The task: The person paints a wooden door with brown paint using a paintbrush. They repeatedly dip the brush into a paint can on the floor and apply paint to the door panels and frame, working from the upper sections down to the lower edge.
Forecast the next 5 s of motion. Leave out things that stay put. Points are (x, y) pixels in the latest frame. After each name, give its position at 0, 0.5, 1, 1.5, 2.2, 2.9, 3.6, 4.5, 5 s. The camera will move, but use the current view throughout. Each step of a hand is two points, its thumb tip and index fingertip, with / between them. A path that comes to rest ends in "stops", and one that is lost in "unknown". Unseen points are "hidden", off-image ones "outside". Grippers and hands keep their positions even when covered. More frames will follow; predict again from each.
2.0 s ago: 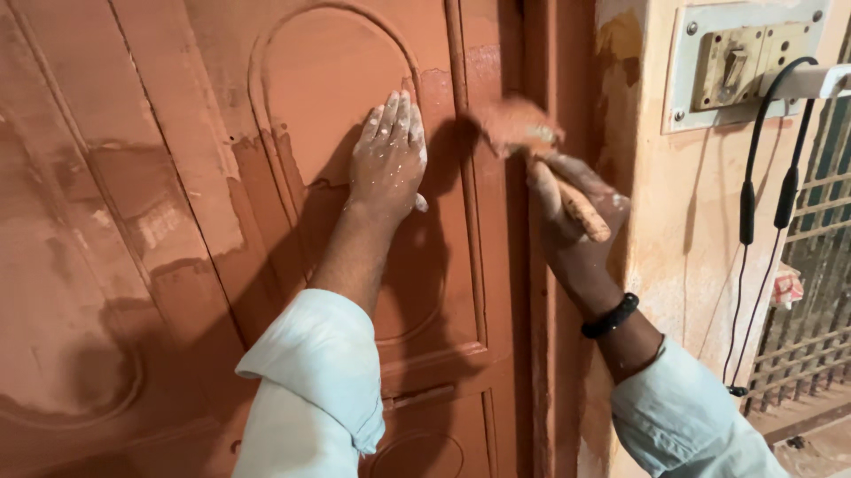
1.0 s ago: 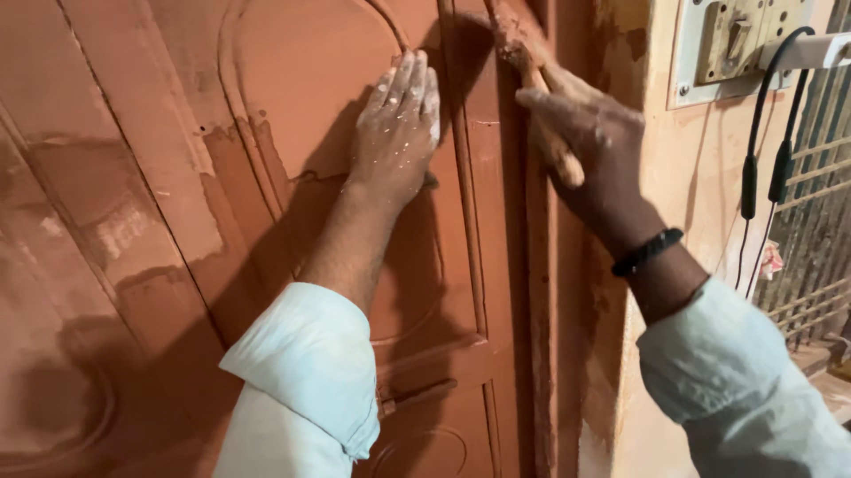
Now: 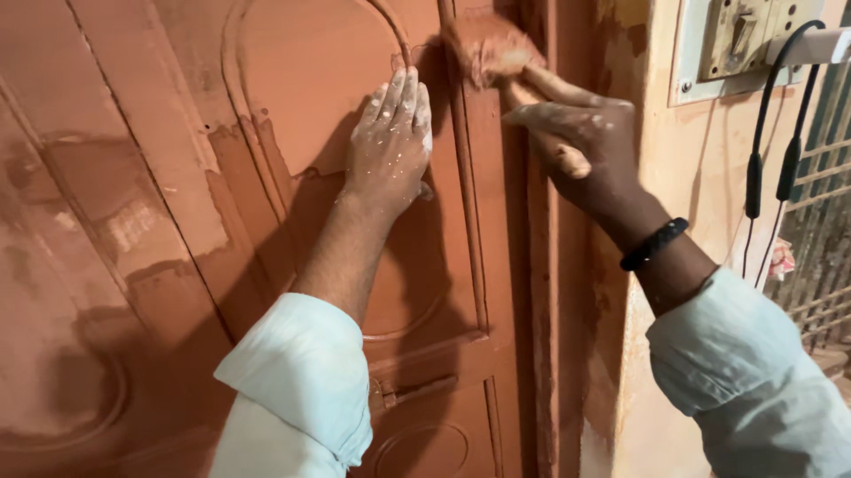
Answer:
wooden-handled paintbrush: (508, 73) (541, 259) (524, 240) (534, 378) outside (598, 425) outside outside outside
left hand: (420, 169)/(422, 76) (426, 220)/(423, 117) (459, 275)/(460, 185) (485, 386)/(481, 309) (504, 423)/(486, 379) (521, 447)/(506, 406) (529, 451)/(512, 402) outside outside
right hand: (524, 114)/(516, 113) (555, 279)/(538, 282) (546, 291)/(533, 278) (556, 425)/(538, 410) outside outside/(636, 470) outside outside outside

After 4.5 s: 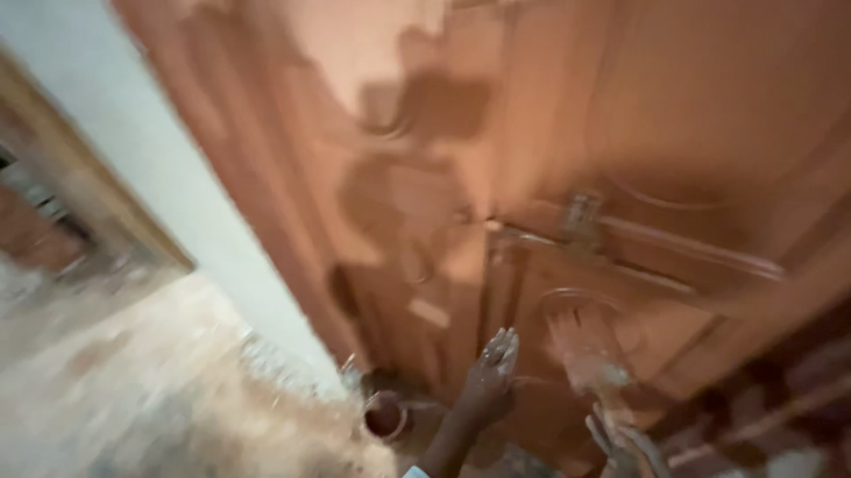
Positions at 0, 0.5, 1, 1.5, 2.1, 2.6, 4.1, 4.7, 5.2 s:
wooden-handled paintbrush: (601, 380) (456, 392) (415, 410) (387, 409) (392, 420) (417, 395) (552, 400) (696, 470) outside
left hand: (518, 382)/(513, 337) (389, 419)/(386, 385) (375, 450)/(359, 413) (374, 437)/(363, 405) (384, 455)/(366, 420) (380, 451)/(352, 417) (496, 415)/(483, 362) (614, 445)/(610, 391) (652, 432)/(674, 414)
right hand: (629, 408)/(615, 395) (480, 410)/(471, 405) (430, 412)/(427, 410) (380, 402)/(383, 398) (406, 413)/(404, 413) (461, 407)/(446, 403) (572, 462)/(533, 457) outside outside

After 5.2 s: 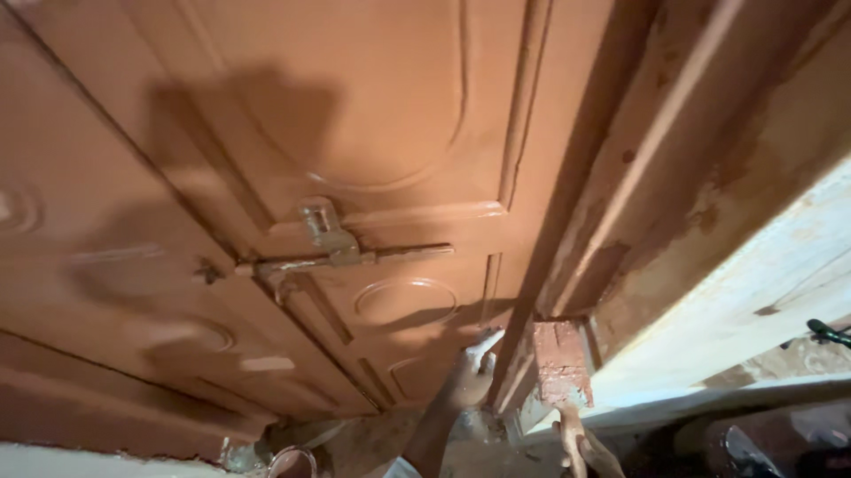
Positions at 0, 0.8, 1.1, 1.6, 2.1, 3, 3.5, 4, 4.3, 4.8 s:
wooden-handled paintbrush: (566, 394) (574, 375) (559, 399) (586, 371) (555, 407) (547, 403) (568, 380) (556, 406) (568, 395) (571, 386)
left hand: (489, 356)/(498, 332) (504, 339)/(518, 306) (507, 334)/(520, 304) (509, 331)/(523, 295) (522, 344)/(515, 310) (518, 338)/(516, 313) (519, 334)/(517, 310) (527, 331)/(528, 307) stops
right hand: (579, 418)/(560, 408) (595, 426)/(573, 408) (577, 431)/(559, 422) (608, 420)/(586, 402) (568, 431)/(556, 427) (556, 428)/(547, 419) (581, 425)/(571, 408) (563, 439)/(557, 430) (570, 431)/(565, 418) (575, 426)/(572, 409)

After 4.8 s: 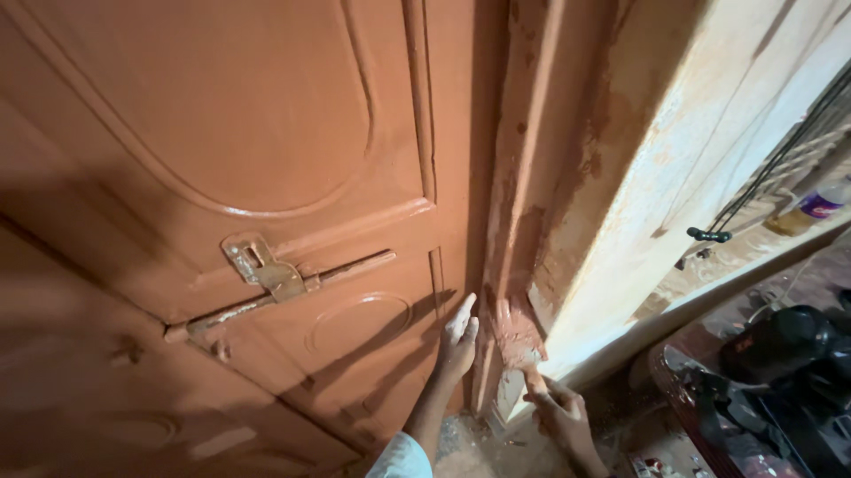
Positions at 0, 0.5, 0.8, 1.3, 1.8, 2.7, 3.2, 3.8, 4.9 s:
wooden-handled paintbrush: (524, 356) (519, 370) (531, 348) (519, 362) (538, 306) (542, 283) (521, 358) (536, 326) (503, 445)
left hand: (476, 318)/(472, 296) (478, 331)/(471, 308) (467, 328)/(461, 310) (467, 318)/(468, 303) (462, 312)/(464, 298) (456, 292)/(468, 267) (449, 298)/(462, 274) (441, 309)/(456, 284) (461, 397)/(466, 378)
right hand: (537, 389)/(531, 376) (529, 394)/(520, 392) (540, 380)/(528, 375) (530, 390)/(523, 384) (553, 353)/(540, 335) (562, 333)/(545, 316) (537, 384)/(531, 377) (549, 360)/(535, 348) (506, 461)/(505, 467)

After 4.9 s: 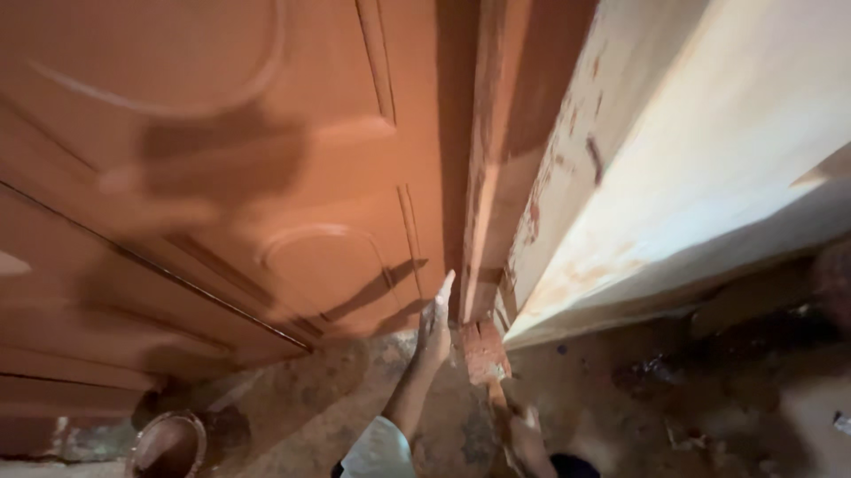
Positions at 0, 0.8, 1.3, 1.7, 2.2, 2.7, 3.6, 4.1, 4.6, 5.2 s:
wooden-handled paintbrush: (491, 373) (491, 339) (486, 336) (485, 354) (495, 332) (490, 333) (500, 332) (488, 347) (489, 349) (495, 325)
left hand: (437, 292)/(452, 269) (436, 309)/(445, 286) (429, 297)/(450, 279) (431, 297)/(446, 277) (433, 296)/(449, 275) (430, 295)/(447, 274) (445, 298)/(446, 286) (455, 293)/(453, 274) (454, 299)/(446, 260) (447, 292)/(449, 266)
right hand: (490, 395)/(488, 402) (493, 371)/(487, 368) (489, 362)/(483, 352) (488, 375)/(484, 377) (496, 363)/(498, 347) (488, 360)/(492, 349) (500, 368)/(511, 351) (488, 376)/(487, 368) (490, 382)/(486, 377) (495, 359)/(494, 343)

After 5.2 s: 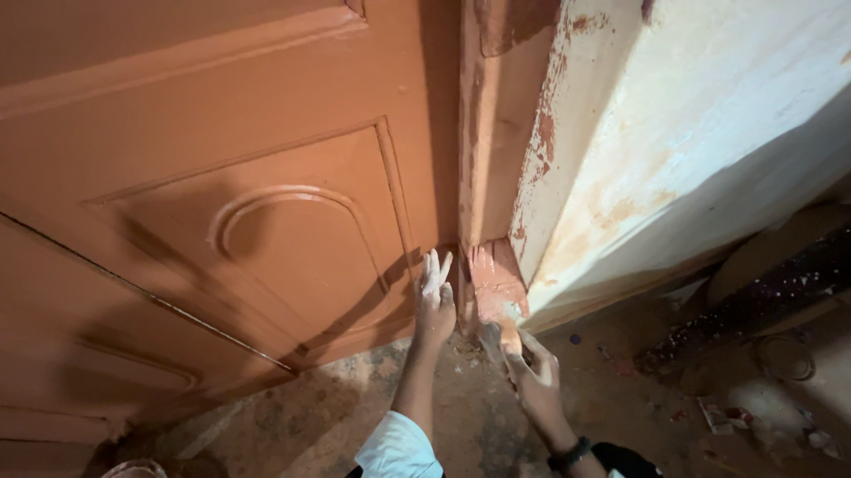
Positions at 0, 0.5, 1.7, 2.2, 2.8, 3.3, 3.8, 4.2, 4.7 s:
wooden-handled paintbrush: (503, 311) (493, 342) (491, 340) (500, 310) (494, 283) (495, 338) (512, 287) (499, 283) (498, 324)
right hand: (507, 347)/(504, 331) (500, 363)/(499, 363) (497, 361)/(490, 367) (513, 355)/(509, 332) (503, 325)/(497, 311) (507, 371)/(504, 361) (524, 337)/(518, 318) (508, 322)/(498, 319) (505, 349)/(497, 347)

